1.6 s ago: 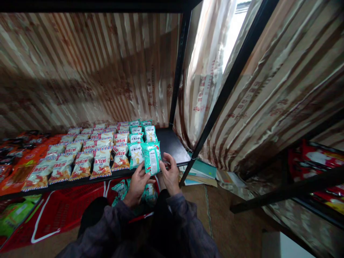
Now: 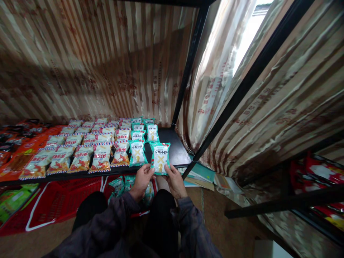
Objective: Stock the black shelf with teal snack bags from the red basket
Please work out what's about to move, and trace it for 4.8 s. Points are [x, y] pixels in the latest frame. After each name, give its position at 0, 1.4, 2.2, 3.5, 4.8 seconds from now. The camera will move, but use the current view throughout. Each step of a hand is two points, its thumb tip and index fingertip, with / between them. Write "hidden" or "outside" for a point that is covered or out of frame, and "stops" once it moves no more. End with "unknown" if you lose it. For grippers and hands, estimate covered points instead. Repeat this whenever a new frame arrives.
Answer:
teal snack bag: [160, 158] [153, 137] stops
left hand: [157, 168]/[154, 166] [156, 153]/[154, 143] [156, 154]/[154, 145] [160, 163]/[160, 153] unknown
right hand: [165, 165]/[163, 162] [158, 143]/[157, 141] [160, 140]/[162, 137] [165, 139]/[163, 137] unknown

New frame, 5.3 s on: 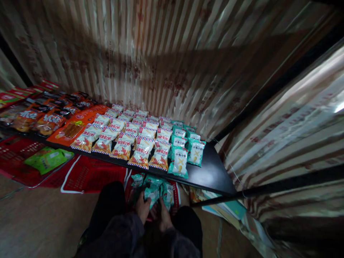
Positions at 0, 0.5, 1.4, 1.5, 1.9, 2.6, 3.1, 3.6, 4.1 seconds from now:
teal snack bag: [152, 194] [155, 198] [162, 198] [162, 199] [172, 199] [173, 187] [173, 183] [174, 182] [172, 186]
left hand: [150, 201]/[149, 192] [150, 197]/[151, 194] [157, 188]/[156, 186] [157, 187]/[155, 190] [162, 180]/[158, 188] [163, 183]/[161, 181] [161, 173]/[159, 175] [159, 176]/[155, 176] [151, 182]/[148, 175]
right hand: [158, 197]/[153, 202] [168, 198]/[165, 198] [176, 201]/[175, 198] [176, 202]/[176, 198] [191, 203]/[187, 199] [191, 199]/[185, 192] [187, 198]/[183, 196] [190, 198]/[189, 194] [194, 195]/[192, 191]

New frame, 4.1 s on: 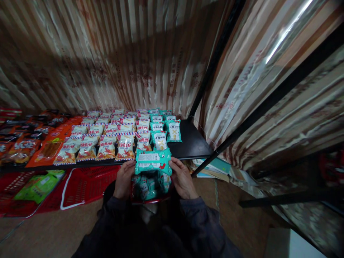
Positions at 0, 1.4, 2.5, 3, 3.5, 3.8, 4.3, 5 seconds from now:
teal snack bag: [153, 162] [153, 178] [145, 162] [144, 162] [147, 162] [149, 163] [161, 161] [156, 166]
left hand: [134, 166]/[133, 162] [149, 159]/[148, 159] [129, 151]/[129, 151] [130, 148]/[128, 149] [134, 149]/[138, 149] [140, 150]/[143, 150] [147, 150]/[146, 148] [151, 147]/[149, 149]
right hand: [169, 162]/[170, 160] [164, 157]/[163, 158] [158, 170]/[154, 161] [159, 168]/[156, 164] [161, 169]/[165, 158] [151, 181]/[153, 163] [167, 171]/[168, 158] [162, 176]/[161, 165]

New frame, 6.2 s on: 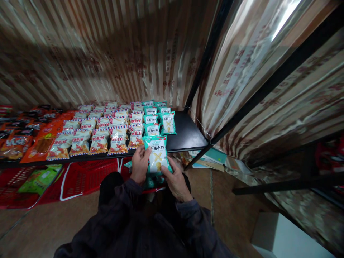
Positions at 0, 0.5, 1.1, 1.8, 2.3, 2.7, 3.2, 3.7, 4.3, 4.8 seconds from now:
teal snack bag: [157, 155] [171, 151] [174, 146] [182, 145] [179, 144] [181, 141] [180, 132] [173, 129] stops
left hand: [152, 147]/[150, 146] [167, 145]/[164, 144] [175, 151]/[170, 146] [179, 154]/[175, 147] [175, 152]/[171, 147] [176, 153]/[174, 145] [177, 149]/[176, 137] [175, 144]/[172, 134] stops
right hand: [162, 166]/[164, 156] [176, 161]/[176, 153] [179, 156]/[179, 147] [188, 153]/[187, 146] [184, 154]/[185, 146] [185, 151]/[186, 143] [183, 141]/[185, 134] [178, 137]/[178, 132] [176, 138]/[176, 134] [175, 131]/[177, 125]

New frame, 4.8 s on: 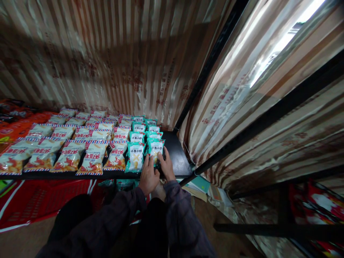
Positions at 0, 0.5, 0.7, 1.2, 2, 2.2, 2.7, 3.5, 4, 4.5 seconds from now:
left hand: [155, 171]/[154, 157] [153, 165]/[151, 151] [154, 164]/[152, 150] [154, 164]/[151, 150] [145, 171]/[149, 159] [133, 174]/[137, 163] [131, 172]/[134, 162] [131, 174]/[134, 161] [132, 176]/[136, 162] [132, 176]/[135, 162]
right hand: [159, 154]/[163, 147] [159, 153]/[161, 147] [158, 153]/[159, 147] [158, 152]/[159, 147] [159, 163]/[162, 154] [143, 169]/[146, 159] [137, 167]/[139, 157] [144, 167]/[148, 155] [151, 161]/[152, 151] [150, 160]/[157, 150]

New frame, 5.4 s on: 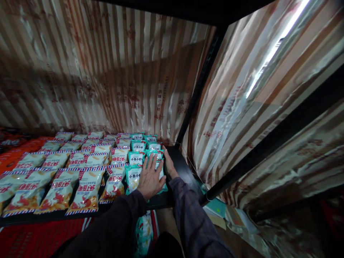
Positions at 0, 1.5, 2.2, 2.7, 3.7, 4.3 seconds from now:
left hand: [164, 176]/[164, 161] [163, 176]/[160, 161] [163, 175]/[160, 160] [163, 175]/[159, 161] [161, 174]/[158, 160] [161, 172]/[158, 158]
right hand: [166, 150]/[162, 146] [161, 151]/[158, 146] [163, 148]/[158, 145] [162, 148]/[157, 145] [161, 148]/[156, 145] [161, 144]/[155, 142]

